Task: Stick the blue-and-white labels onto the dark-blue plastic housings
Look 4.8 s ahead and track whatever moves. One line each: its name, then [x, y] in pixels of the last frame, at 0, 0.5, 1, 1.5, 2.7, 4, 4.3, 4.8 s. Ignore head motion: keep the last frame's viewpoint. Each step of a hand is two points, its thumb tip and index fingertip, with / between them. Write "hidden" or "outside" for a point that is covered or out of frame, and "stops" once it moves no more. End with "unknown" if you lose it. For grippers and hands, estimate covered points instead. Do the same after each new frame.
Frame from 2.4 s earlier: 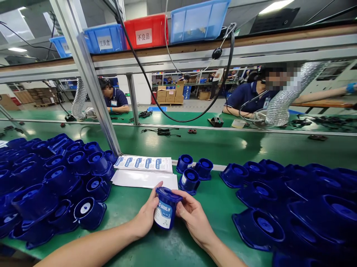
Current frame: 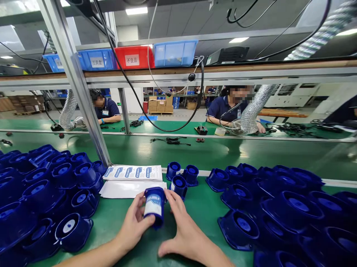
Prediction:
dark-blue plastic housing with label: [155, 207] [176, 217] [186, 207] [194, 194] [195, 189] stops
sheet of blue-and-white labels: [133, 173] [133, 173] [133, 173] [133, 174] [132, 217] [142, 226] stops
left hand: [155, 218]/[149, 194] [150, 206]/[152, 203] [140, 189]/[143, 175] [142, 181]/[145, 177] [157, 231]/[163, 223] [159, 240]/[158, 246] [158, 237]/[158, 243] [155, 238]/[154, 243]
right hand: [158, 253]/[164, 192] [176, 225]/[164, 207] [185, 203]/[183, 190] [198, 193]/[197, 175] [169, 213]/[166, 206] [181, 237]/[181, 248] [183, 236]/[183, 246] [186, 235]/[186, 244]

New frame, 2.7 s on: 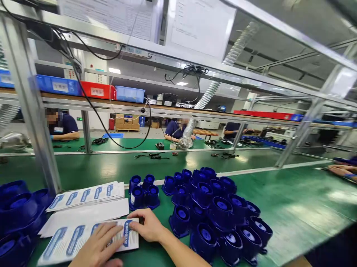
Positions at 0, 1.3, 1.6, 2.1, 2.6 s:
sheet of blue-and-white labels: [89, 240] [100, 248] [100, 250] [100, 249] [108, 242]
left hand: [117, 246]/[123, 236] [118, 258]/[117, 265] [118, 255]/[118, 262] [115, 257]/[114, 264] [112, 257]/[109, 262]
right hand: [130, 224]/[127, 219] [139, 244]/[140, 255] [142, 243]/[142, 253] [144, 241]/[144, 250] [145, 240]/[147, 249]

